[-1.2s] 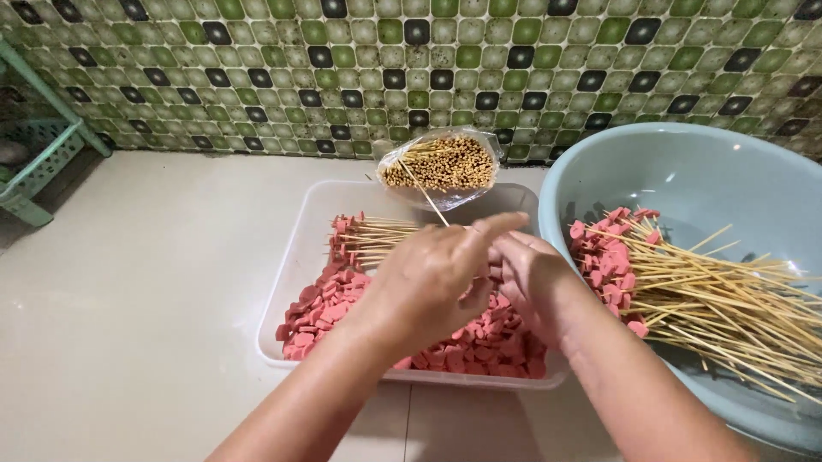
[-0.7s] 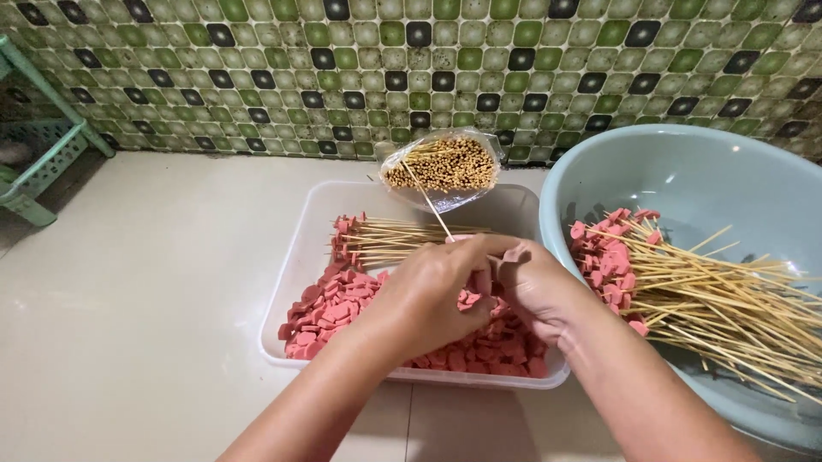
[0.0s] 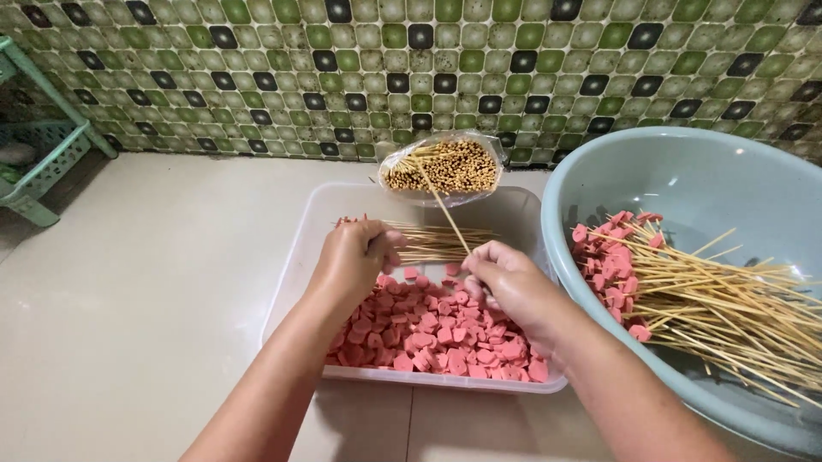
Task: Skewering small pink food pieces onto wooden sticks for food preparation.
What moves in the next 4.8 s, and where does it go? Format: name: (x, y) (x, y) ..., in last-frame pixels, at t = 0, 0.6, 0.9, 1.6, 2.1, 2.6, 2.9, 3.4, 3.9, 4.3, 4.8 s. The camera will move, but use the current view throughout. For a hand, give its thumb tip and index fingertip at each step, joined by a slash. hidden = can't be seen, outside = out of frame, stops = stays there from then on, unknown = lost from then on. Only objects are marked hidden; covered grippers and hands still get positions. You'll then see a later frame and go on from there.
wooden skewer: (453, 226) (406, 236) (418, 230) (411, 253) (406, 256) (409, 252) (414, 253) (408, 247) (431, 242) (425, 253) (428, 256)
small pink food slice: hidden hidden hidden hidden hidden (441, 319) (428, 304) (422, 271) (371, 215) stops
left hand: (396, 237)/(406, 250) (422, 300)/(432, 288) (441, 319)/(440, 305) (448, 329)/(454, 320) (445, 341)/(442, 328) (446, 337)/(443, 319) (435, 317)/(431, 304) (428, 283)/(420, 278) (369, 227)/(372, 216) stops
right hand: (469, 259)/(460, 268) (448, 269)/(455, 289) (460, 256)/(455, 276) (462, 271)/(433, 269) (458, 273)/(429, 269) (460, 272)/(435, 270) (461, 274)/(436, 273) (461, 275)/(440, 271) (470, 278)/(436, 241) (464, 288)/(433, 256) (464, 293)/(432, 259)

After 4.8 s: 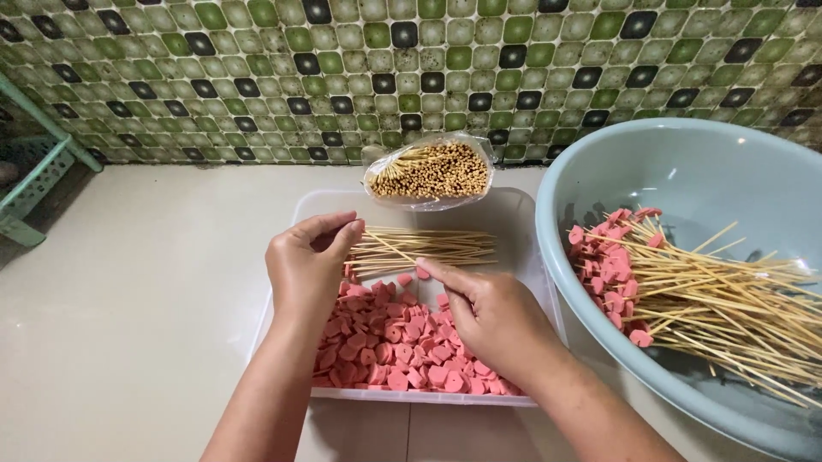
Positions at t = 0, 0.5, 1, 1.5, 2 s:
left hand: (357, 228)/(352, 220) (357, 230)/(354, 217) (365, 235)/(361, 221) (386, 260)/(389, 247) (361, 260)/(367, 257)
right hand: (454, 301)/(420, 266) (455, 297)/(421, 265) (455, 299)/(422, 262) (458, 297)/(427, 263) (462, 281)/(439, 261)

